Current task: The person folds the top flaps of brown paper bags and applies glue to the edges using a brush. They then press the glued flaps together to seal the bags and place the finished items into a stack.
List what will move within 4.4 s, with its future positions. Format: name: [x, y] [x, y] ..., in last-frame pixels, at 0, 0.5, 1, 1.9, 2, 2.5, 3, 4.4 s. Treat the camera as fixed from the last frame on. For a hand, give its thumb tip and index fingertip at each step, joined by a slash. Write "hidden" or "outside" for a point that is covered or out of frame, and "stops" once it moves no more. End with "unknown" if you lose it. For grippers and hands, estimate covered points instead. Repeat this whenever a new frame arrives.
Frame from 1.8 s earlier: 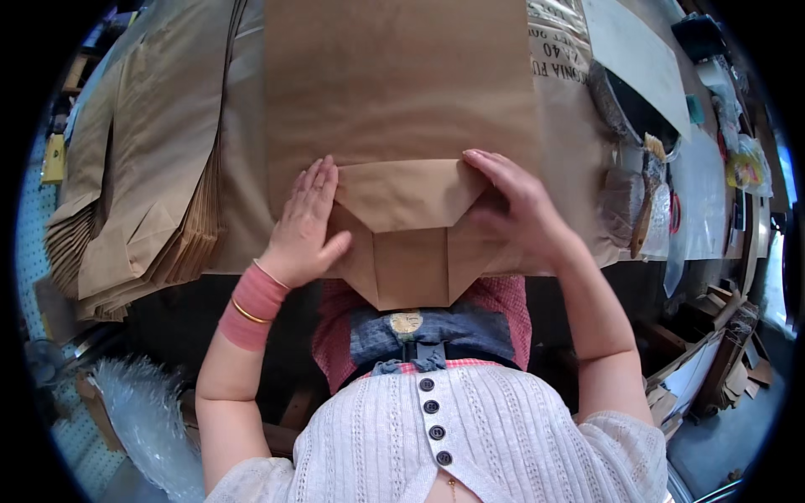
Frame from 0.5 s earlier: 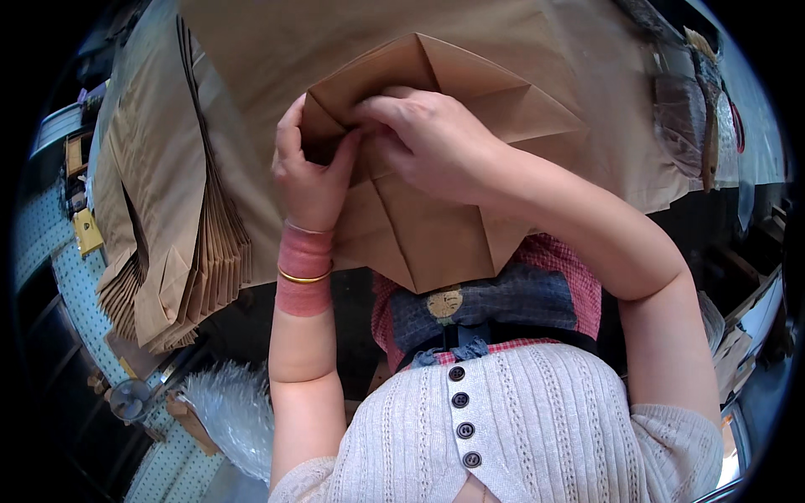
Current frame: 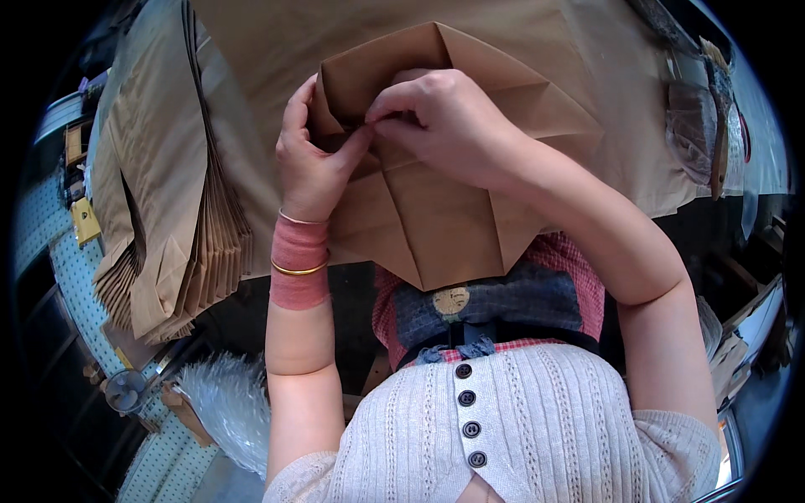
brown paper bag: [402, 57] [397, 57] [398, 53] [352, 28] [379, 68] [420, 79] [424, 81] [422, 46]
left hand: [370, 125]/[325, 76] [364, 130]/[324, 78] [352, 140]/[330, 80] [333, 97]/[347, 85] [329, 90]/[331, 78] [378, 80]/[361, 65] [384, 204]/[381, 168] [390, 156]/[383, 144]
right hand: [383, 126]/[376, 120] [362, 121]/[357, 114] [346, 135]/[347, 129] [383, 121]/[382, 109] [404, 197]/[408, 188] [465, 228]/[453, 178] [558, 157]/[520, 114] [548, 122]/[538, 110]

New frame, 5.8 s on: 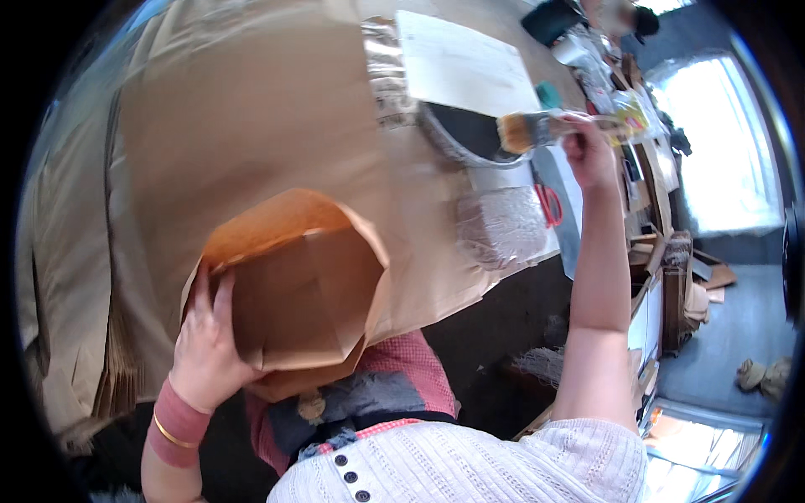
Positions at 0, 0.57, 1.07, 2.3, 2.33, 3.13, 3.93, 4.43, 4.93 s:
brown paper bag: [270, 189] [248, 227] [258, 231] [270, 222] [265, 223] [252, 242] [262, 215] [276, 208] [266, 209]
wooden-handled glue brush: [556, 127] [271, 295] [378, 293] [301, 295] [331, 291] [312, 199] [313, 294] [352, 372] [304, 322]
left hand: [258, 352]/[227, 266] [267, 353]/[229, 259] [260, 347]/[238, 280] [237, 266]/[228, 265] [237, 266]/[228, 265] [196, 283]/[175, 252] [252, 276]/[237, 225] [251, 269]/[238, 221] [239, 250]/[242, 225]
right hand: [576, 118]/[566, 118] [254, 297]/[257, 303] [378, 277]/[381, 284] [285, 289]/[291, 292] [308, 285]/[315, 288] [364, 202]/[327, 195] [337, 270]/[320, 262] [359, 378]/[349, 368] [292, 308]/[295, 313]

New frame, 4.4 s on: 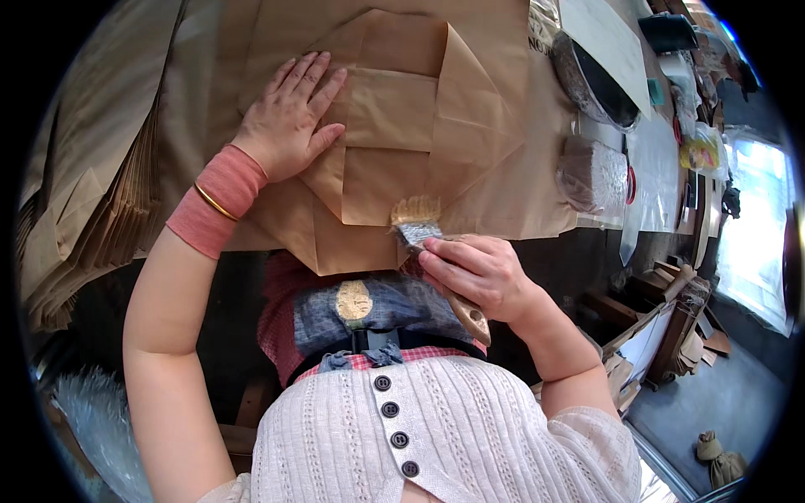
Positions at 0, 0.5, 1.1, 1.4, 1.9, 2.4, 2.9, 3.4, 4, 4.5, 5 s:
brown paper bag: [392, 69] [389, 64] [397, 74] [386, 68] [384, 61] [361, 19] [378, 48] [383, 66] [383, 72] stops
wooden-handled glue brush: [434, 262] [392, 191] [455, 228] [525, 176] [474, 40] [377, 30] [620, 156] stops
left hand: [336, 123]/[341, 68] [331, 99]/[345, 74] [331, 97]/[344, 72] [316, 123]/[336, 95] [320, 135]/[328, 102] [322, 130]/[315, 107] [308, 133]/[308, 109] [284, 106]/[284, 100] [292, 188]/[323, 165] [301, 168]/[291, 164] [334, 105]/[300, 105]
right hand: [432, 273]/[429, 257] [383, 171]/[382, 179] [459, 244]/[452, 220] [508, 184]/[509, 167] [457, 37]/[458, 36] [369, 18]/[384, 27] [615, 179]/[617, 154] [476, 131]/[471, 117] [481, 209]/[462, 172] [457, 186]/[465, 183] [431, 126]/[459, 136]

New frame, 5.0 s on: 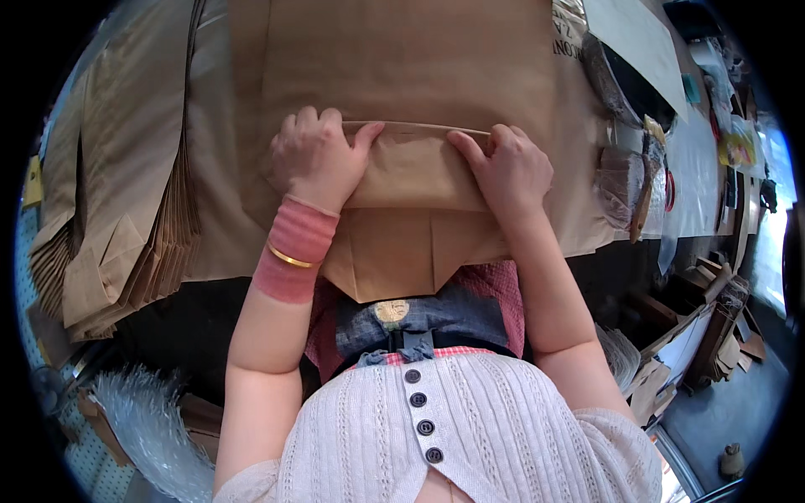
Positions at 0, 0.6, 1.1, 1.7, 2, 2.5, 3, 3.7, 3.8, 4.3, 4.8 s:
brown paper bag: [409, 94] [414, 82] outside [121, 155] stops
brown paper bag: [392, 254] [392, 254] [390, 228] [374, 63] [378, 88] [380, 110] [380, 107] [381, 99] [379, 97] [381, 94] [367, 84]
left hand: [364, 131]/[330, 134] [380, 200]/[370, 127] [246, 148]/[241, 130] [101, 290]/[98, 257] [289, 183]/[283, 149] [280, 160]/[279, 162] [331, 216]/[290, 143] [334, 144]/[315, 119] [327, 151]/[313, 121] [301, 166]/[294, 166] [312, 133]/[315, 134]
right hand: [463, 146]/[492, 156] [438, 214]/[465, 145] [471, 192]/[455, 164] [480, 179]/[472, 155] [481, 150]/[490, 121] [491, 149]/[477, 136] [434, 212]/[464, 133] [469, 139]/[469, 121] [437, 163]/[435, 149] [332, 152]/[337, 153] [341, 156]/[350, 148]

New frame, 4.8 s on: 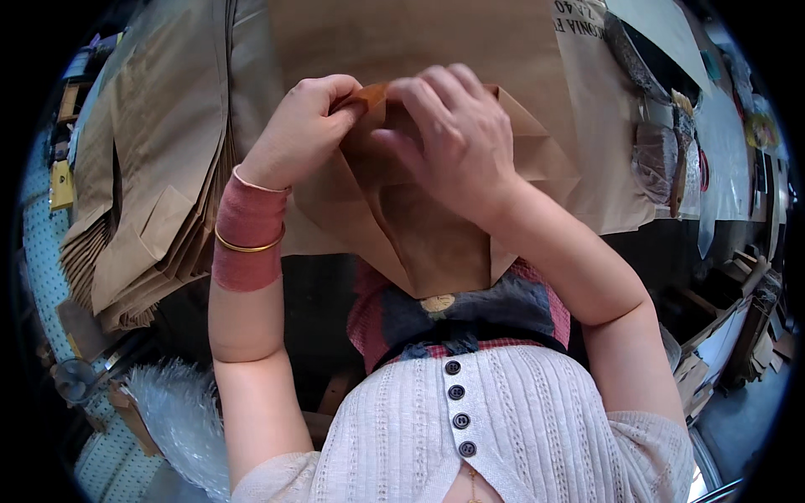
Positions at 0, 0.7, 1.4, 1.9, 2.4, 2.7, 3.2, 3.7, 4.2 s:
brown paper bag: [409, 63] [419, 106] [431, 101] [423, 83] [418, 78] [425, 71] [419, 47] [421, 52] [416, 58]
wooden-handled glue brush: [683, 148] [683, 148] [683, 148] [683, 148] [683, 148] [683, 148] [699, 90] [709, 113] [603, 133]
left hand: [360, 108]/[361, 111] [347, 113]/[356, 103] [428, 187]/[427, 188] [355, 176]/[361, 136] [376, 191]/[380, 146] [387, 188]/[371, 147] [365, 204]/[364, 149] [377, 234]/[355, 141] [409, 221]/[371, 93]
right hand: [391, 127]/[399, 119] [413, 221]/[412, 209] [506, 228]/[504, 173] [553, 164]/[533, 119] [513, 135]/[521, 130] [620, 156]/[612, 135] [691, 82]/[689, 85] [706, 116]/[699, 104] [641, 109]/[627, 112]

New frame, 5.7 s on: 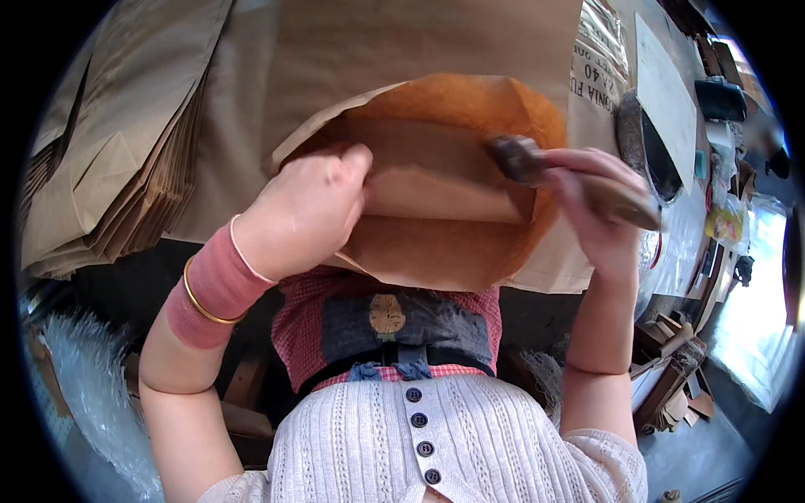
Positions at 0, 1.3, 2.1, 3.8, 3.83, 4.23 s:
brown paper bag: [421, 88] [429, 85] [418, 117] [436, 119] stops
wooden-handled glue brush: [563, 179] [499, 85] [466, 88] [525, 289] [500, 276] [412, 294]
left hand: [358, 195]/[353, 169] [402, 153]/[407, 146] [383, 189]/[382, 105] [367, 132]/[385, 101] [367, 132]/[385, 101] [373, 137]/[386, 106]
right hand: [567, 174]/[558, 158] [548, 125]/[522, 99] [518, 101]/[485, 85] [507, 299]/[509, 290] [498, 298]/[498, 285] [431, 326]/[408, 313]

